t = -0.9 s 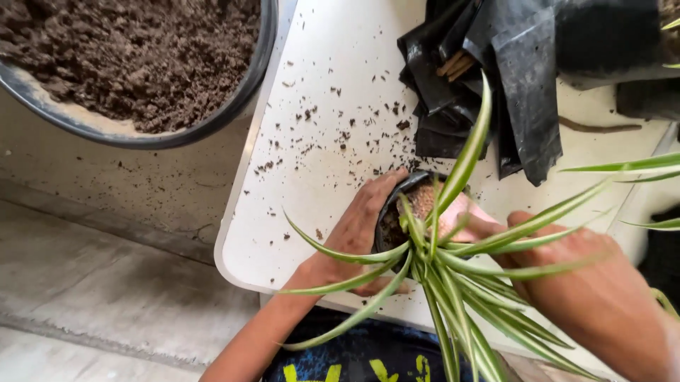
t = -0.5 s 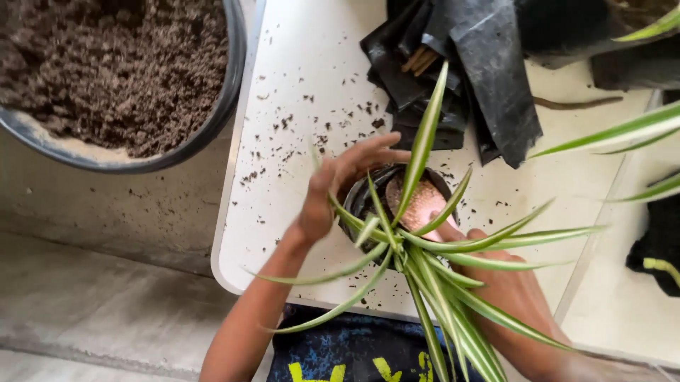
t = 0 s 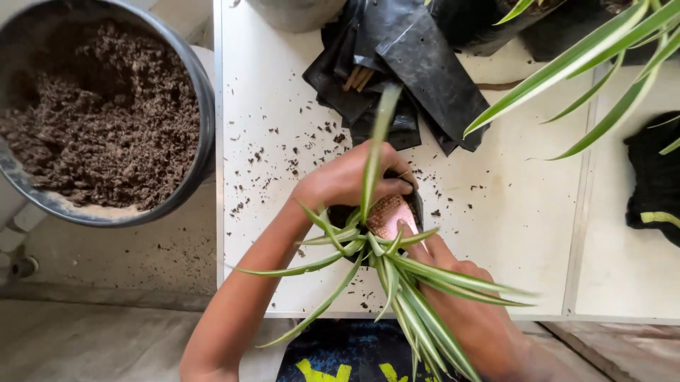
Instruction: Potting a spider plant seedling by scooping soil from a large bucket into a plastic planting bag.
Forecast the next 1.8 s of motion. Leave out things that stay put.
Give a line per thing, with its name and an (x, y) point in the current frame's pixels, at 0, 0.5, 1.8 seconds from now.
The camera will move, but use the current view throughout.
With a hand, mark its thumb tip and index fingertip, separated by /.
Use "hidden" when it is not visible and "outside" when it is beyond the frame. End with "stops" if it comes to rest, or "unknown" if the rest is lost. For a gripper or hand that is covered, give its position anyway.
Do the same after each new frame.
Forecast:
pink plastic scoop: (393, 219) (392, 222) (398, 257)
black planting bag with spider plant seedling: (374, 225) (382, 234) (391, 249)
left hand: (412, 190)/(414, 187) (372, 193)/(376, 181) (410, 213)/(423, 205)
right hand: (406, 286)/(391, 237) (436, 275)/(401, 221) (435, 330)/(412, 264)

